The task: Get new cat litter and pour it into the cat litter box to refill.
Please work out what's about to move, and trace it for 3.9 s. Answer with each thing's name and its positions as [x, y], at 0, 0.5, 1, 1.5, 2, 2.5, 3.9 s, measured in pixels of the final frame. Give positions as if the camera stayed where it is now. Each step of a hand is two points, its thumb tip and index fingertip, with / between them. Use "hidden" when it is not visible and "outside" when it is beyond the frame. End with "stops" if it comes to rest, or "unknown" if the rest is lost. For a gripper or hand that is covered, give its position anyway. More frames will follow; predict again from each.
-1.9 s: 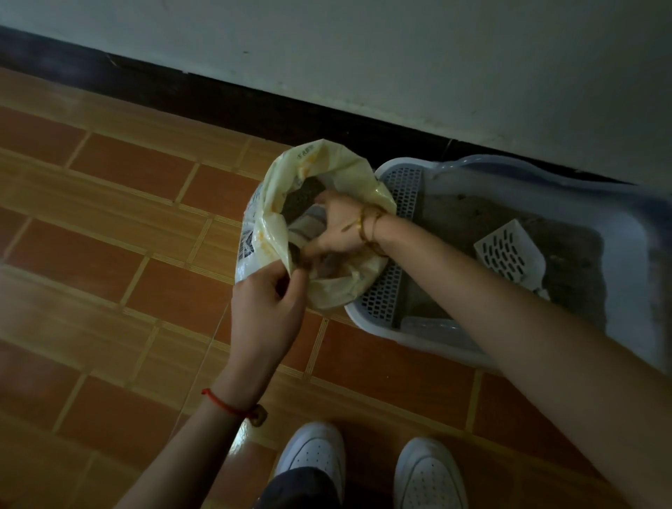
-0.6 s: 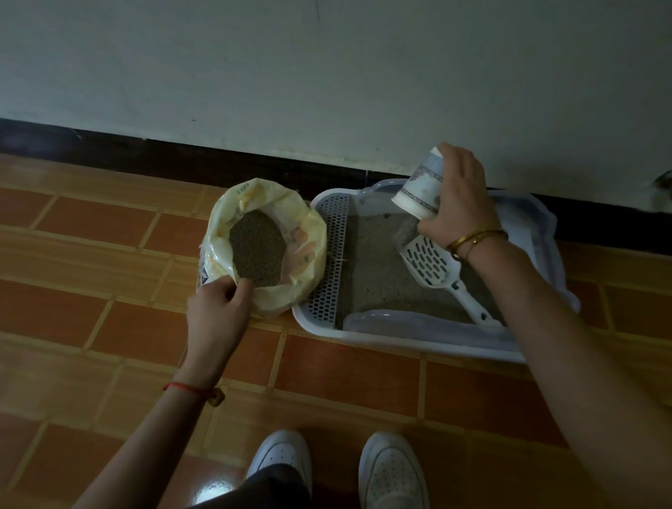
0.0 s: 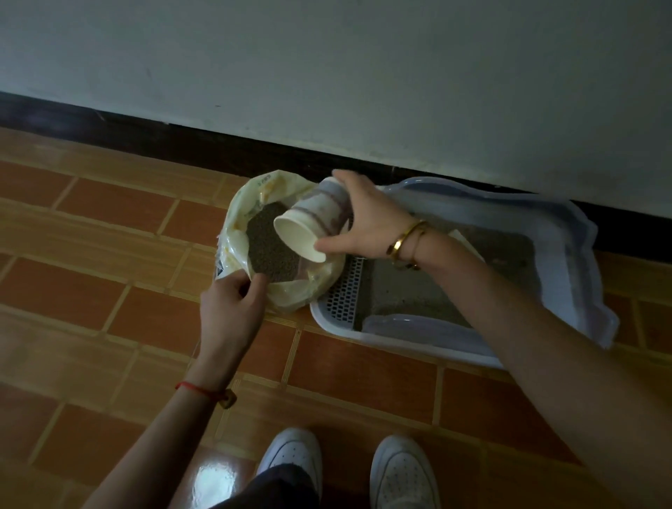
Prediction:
pale yellow plastic bag of cat litter: [277, 241] [270, 238] [257, 228] [186, 185] hidden hidden hidden
white printed paper cup: [314, 218] [265, 250] [255, 243] [191, 202] hidden hidden hidden
left hand: [261, 271]/[246, 305] [249, 266]/[255, 291] [221, 263]/[235, 284] [104, 231]/[118, 243] unknown
right hand: [315, 244]/[333, 167] [276, 210]/[287, 181] [271, 177]/[278, 182] [228, 124]/[234, 127] unknown

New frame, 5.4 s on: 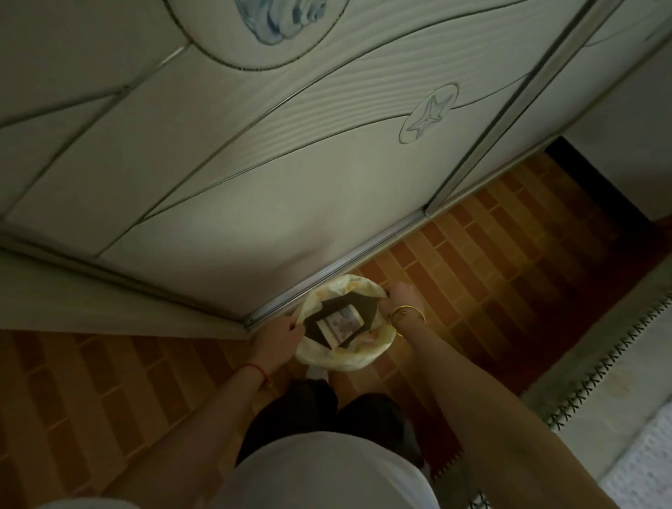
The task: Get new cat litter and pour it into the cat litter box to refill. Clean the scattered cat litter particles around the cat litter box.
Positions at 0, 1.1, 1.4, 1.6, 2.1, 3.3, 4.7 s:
pale yellow plastic bag of cat litter: [344, 323] [339, 307] [334, 307] [334, 308] [335, 314] [349, 327] hidden
white printed paper cup: [341, 325] [337, 310] [333, 310] [332, 311] [335, 318] [335, 318] hidden
left hand: [302, 326]/[300, 342] [312, 317]/[310, 326] [310, 316]/[306, 323] [311, 317]/[308, 324] [313, 324]/[311, 331] [285, 350]/[276, 337] outside
right hand: [386, 304]/[378, 299] [362, 289]/[361, 283] [354, 290]/[355, 286] [353, 291]/[353, 286] [352, 300]/[351, 293] [319, 296]/[308, 280] outside

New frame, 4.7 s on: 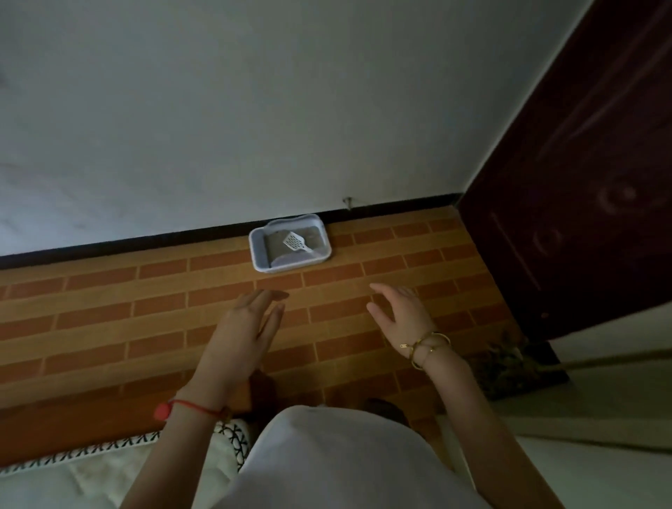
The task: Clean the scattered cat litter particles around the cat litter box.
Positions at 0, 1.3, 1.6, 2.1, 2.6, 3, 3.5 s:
left hand: [281, 307]/[288, 300] [159, 137]/[164, 147] [112, 113]/[122, 122] [92, 104]/[103, 109] [142, 142]/[151, 150] [184, 196]/[189, 198] [210, 231]/[214, 228]
right hand: [369, 301]/[370, 282] [220, 124]/[219, 122] [189, 118]/[194, 115] [171, 120]/[179, 120] [200, 157]/[206, 157] [222, 209]/[227, 210] [238, 235]/[241, 237]

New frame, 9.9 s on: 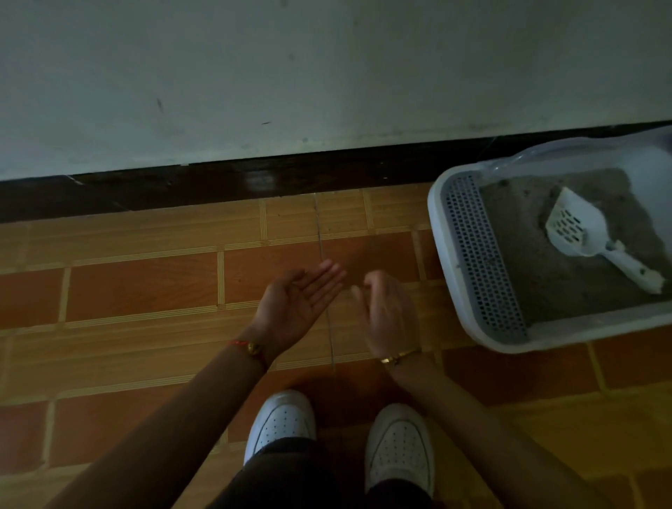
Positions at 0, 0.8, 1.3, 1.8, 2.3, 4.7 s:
left hand: [310, 273]/[336, 268] [332, 287]/[358, 287] [325, 288]/[353, 287] [327, 288]/[356, 288] [321, 281]/[347, 281] [298, 272]/[323, 268]
right hand: [345, 304]/[364, 309] [427, 312]/[431, 310] [416, 300]/[423, 290] [432, 314]/[445, 298] [340, 286]/[342, 279] [335, 268]/[337, 268]

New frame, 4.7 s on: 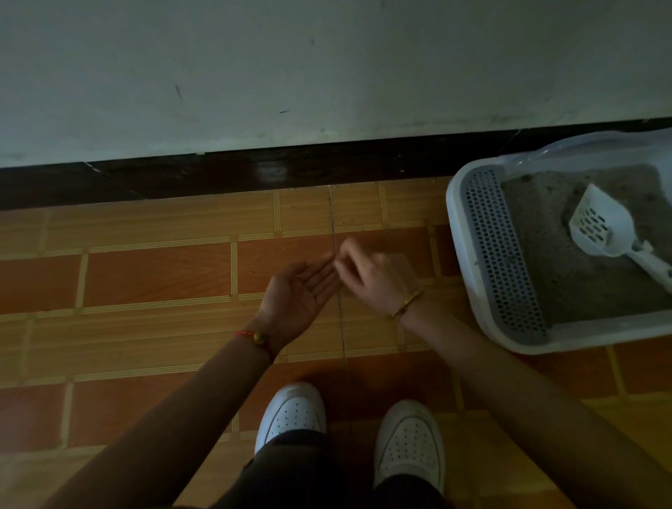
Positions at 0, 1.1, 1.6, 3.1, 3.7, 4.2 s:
left hand: [312, 265]/[337, 261] [301, 264]/[326, 258] [290, 256]/[315, 249] [314, 209]/[345, 201] unknown
right hand: [349, 262]/[351, 262] [348, 216]/[353, 216] [336, 206]/[342, 189] [332, 213]/[319, 217] unknown

